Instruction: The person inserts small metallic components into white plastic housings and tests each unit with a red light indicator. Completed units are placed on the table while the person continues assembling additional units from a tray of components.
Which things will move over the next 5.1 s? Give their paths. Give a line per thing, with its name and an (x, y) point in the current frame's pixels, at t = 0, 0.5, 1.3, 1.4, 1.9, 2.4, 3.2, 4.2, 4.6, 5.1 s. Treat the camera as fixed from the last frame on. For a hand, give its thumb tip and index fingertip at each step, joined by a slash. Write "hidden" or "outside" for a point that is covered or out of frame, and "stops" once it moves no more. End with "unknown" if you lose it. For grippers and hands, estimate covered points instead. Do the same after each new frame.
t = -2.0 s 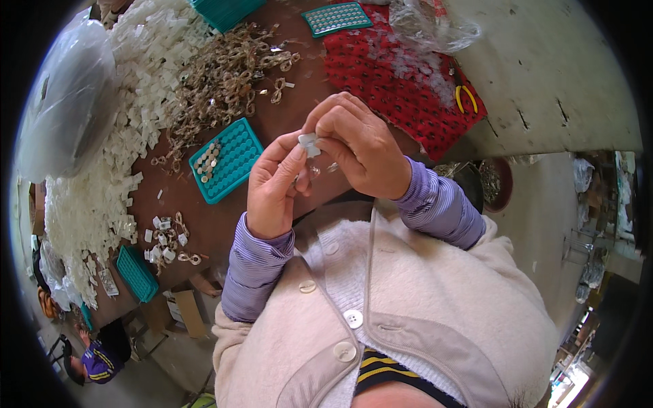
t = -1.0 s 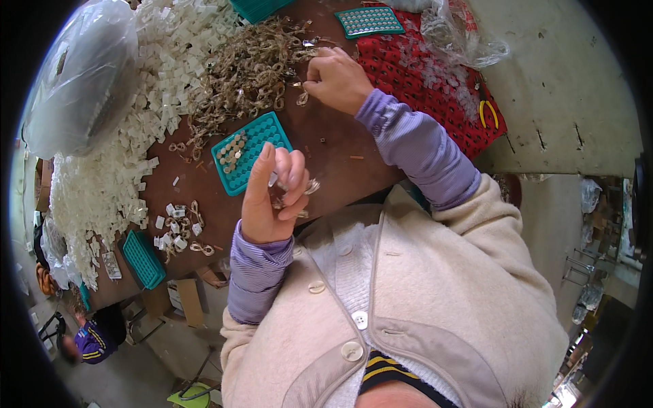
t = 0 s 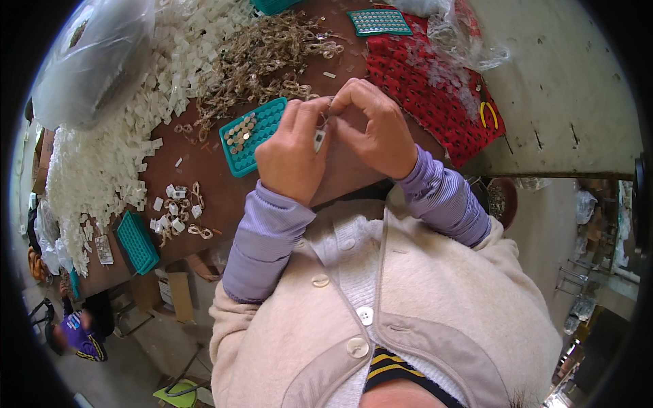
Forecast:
white battery housing with LED string: (319, 138) (248, 165) (157, 145) (163, 150) (211, 195) (226, 201) (242, 208) (234, 200) (218, 202) (227, 202)
coiled LED wire string: (326, 112) (308, 135) (277, 167) (276, 170) (245, 166) (257, 187) (268, 206) (261, 192) (243, 197) (251, 203)
white hinged plastic housing: hidden hidden hidden hidden (226, 155) (250, 170) (254, 167) (243, 159) (227, 164) (235, 165)
small button cell battery: hidden hidden hidden hidden hidden hidden hidden hidden (232, 138) (237, 173)
left hand: (323, 124)/(323, 100) (280, 145)/(274, 137) (157, 147)/(153, 133) (150, 150)/(148, 138) (238, 173)/(227, 164) (261, 191)/(245, 180) (259, 187)/(260, 178) (260, 180)/(249, 160) (228, 180)/(235, 168) (249, 181)/(243, 168)
right hand: (337, 120)/(340, 110) (317, 139)/(320, 129) (292, 164)/(290, 158) (294, 164)/(289, 162) (255, 164)/(257, 168) (271, 186)/(271, 185) (273, 185)/(271, 183) (258, 172)/(252, 164) (249, 144)/(238, 139) (247, 170)/(243, 165)

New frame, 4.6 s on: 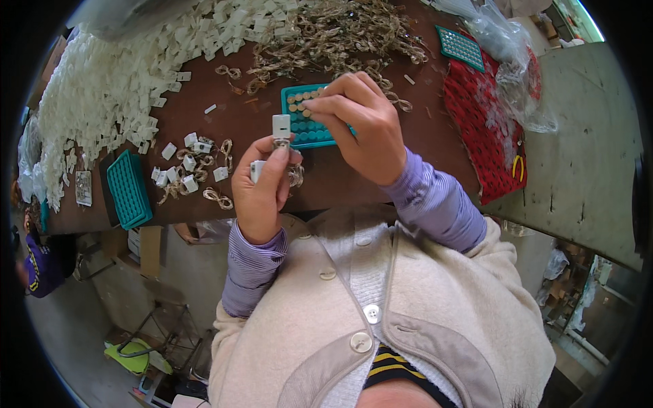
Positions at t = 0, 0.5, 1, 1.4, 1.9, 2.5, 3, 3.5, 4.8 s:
white battery housing with LED string: (257, 171) (267, 175) (298, 175) (311, 176) (402, 146) (375, 123) (385, 142) (360, 144) (321, 145)
coiled LED wire string: (295, 175) (301, 185) (332, 179) (350, 187) (385, 166) (421, 144) (417, 173) (389, 178) hidden
white hinged plastic housing: (282, 131) (296, 136) (332, 140) (353, 155) (433, 142) (406, 114) (423, 143) (399, 149) (327, 131)
small button cell battery: (304, 105) (303, 148) (327, 152) (348, 159) hidden hidden hidden hidden hidden
left hand: (279, 150)/(287, 138) (304, 159)/(297, 142) (330, 156)/(332, 144) (346, 168)/(349, 152) (429, 143)/(425, 147) (403, 112)/(408, 106) (409, 131)/(416, 136) (389, 145)/(395, 144) (359, 126)/(346, 118)
right hand: (321, 119)/(313, 109) (314, 148)/(316, 141) (357, 151)/(361, 130) (368, 148)/(377, 143) (432, 158)/(454, 163) (461, 78)/(466, 80) (438, 149)/(449, 149) (412, 157)/(423, 157) (375, 133)/(382, 127)

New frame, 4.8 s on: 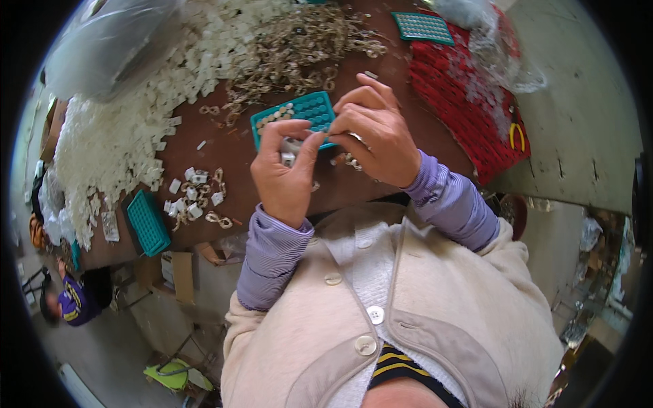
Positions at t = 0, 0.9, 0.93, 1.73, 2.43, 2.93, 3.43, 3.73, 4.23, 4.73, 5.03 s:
white battery housing with LED string: (288, 159) hidden hidden (245, 196) (279, 196) (273, 200) (268, 203) (236, 192) (236, 193) (251, 190) (269, 187)
coiled LED wire string: hidden hidden hidden hidden hidden (313, 196) (293, 188) (281, 184) (278, 183) (291, 179) hidden
white hinged plastic housing: (291, 146) hidden hidden (253, 180) (289, 181) (276, 187) (265, 192) (259, 195) (266, 187) (272, 178) (277, 172)
coiled LED wire string: (330, 136) (313, 124) (307, 122) (311, 194) (338, 175) (335, 181) (308, 195) (266, 210) (259, 212) (276, 211) (309, 179)
white hinged plastic housing: hidden (206, 80) (210, 87) (272, 163) (303, 163) (290, 161) (286, 160) (253, 151) (251, 152) (269, 147) (288, 144)
small button cell battery: hidden hidden hidden hidden hidden hidden hidden hidden (275, 123) (282, 153) (289, 156)
left hand: (319, 134)/(306, 129) (204, 74)/(198, 73) (207, 80)/(202, 79) (278, 176)/(264, 166) (313, 176)/(304, 159) (287, 166)/(299, 159) (284, 179)/(290, 169) (244, 167)/(256, 153) (243, 168)/(255, 153) (268, 166)/(268, 148) (299, 169)/(288, 150)
right hand: (336, 136)/(339, 130) (329, 127)/(332, 124) (321, 127)/(324, 123) (299, 176)/(302, 177) (336, 171)/(340, 169) (330, 173)/(332, 174) (301, 181)/(303, 177) (292, 123)/(291, 119) (292, 130)/(285, 125) (293, 150)/(292, 143) (302, 157)/(298, 149)

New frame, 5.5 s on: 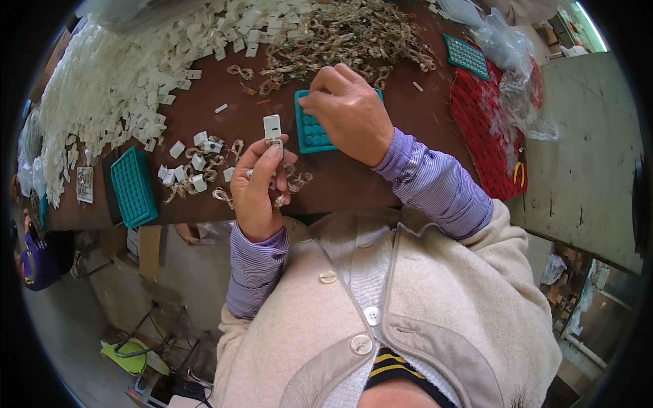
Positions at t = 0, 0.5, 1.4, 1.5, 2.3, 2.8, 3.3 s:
white battery housing with LED string: (249, 173) (292, 177) (321, 178) (322, 182) (345, 177) (424, 153) (427, 146)
white hinged plastic housing: (310, 162) (305, 164) (334, 167) (335, 170) (362, 168) (403, 153) (438, 141)
coiled LED wire string: (298, 182) (337, 183) (360, 188) (358, 195) (393, 188) (437, 196) (434, 185)
white hinged plastic housing: (272, 133) (326, 135) (365, 142) (367, 145) (392, 162) (452, 150) (454, 138)
small button cell battery: (301, 102) (328, 150) (355, 157) (356, 159) hidden hidden hidden
left hand: (273, 149)/(281, 137) (332, 161)/(322, 144) (362, 167)/(356, 152) (364, 170)/(357, 154) (382, 170)/(380, 157) (449, 154)/(444, 156) (457, 150)/(454, 128)
right hand: (313, 112)/(309, 105) (336, 153)/(346, 141) (377, 163)/(380, 143) (378, 166)/(381, 146) (404, 159)/(418, 156) (451, 169)/(469, 172) (456, 150)/(472, 135)

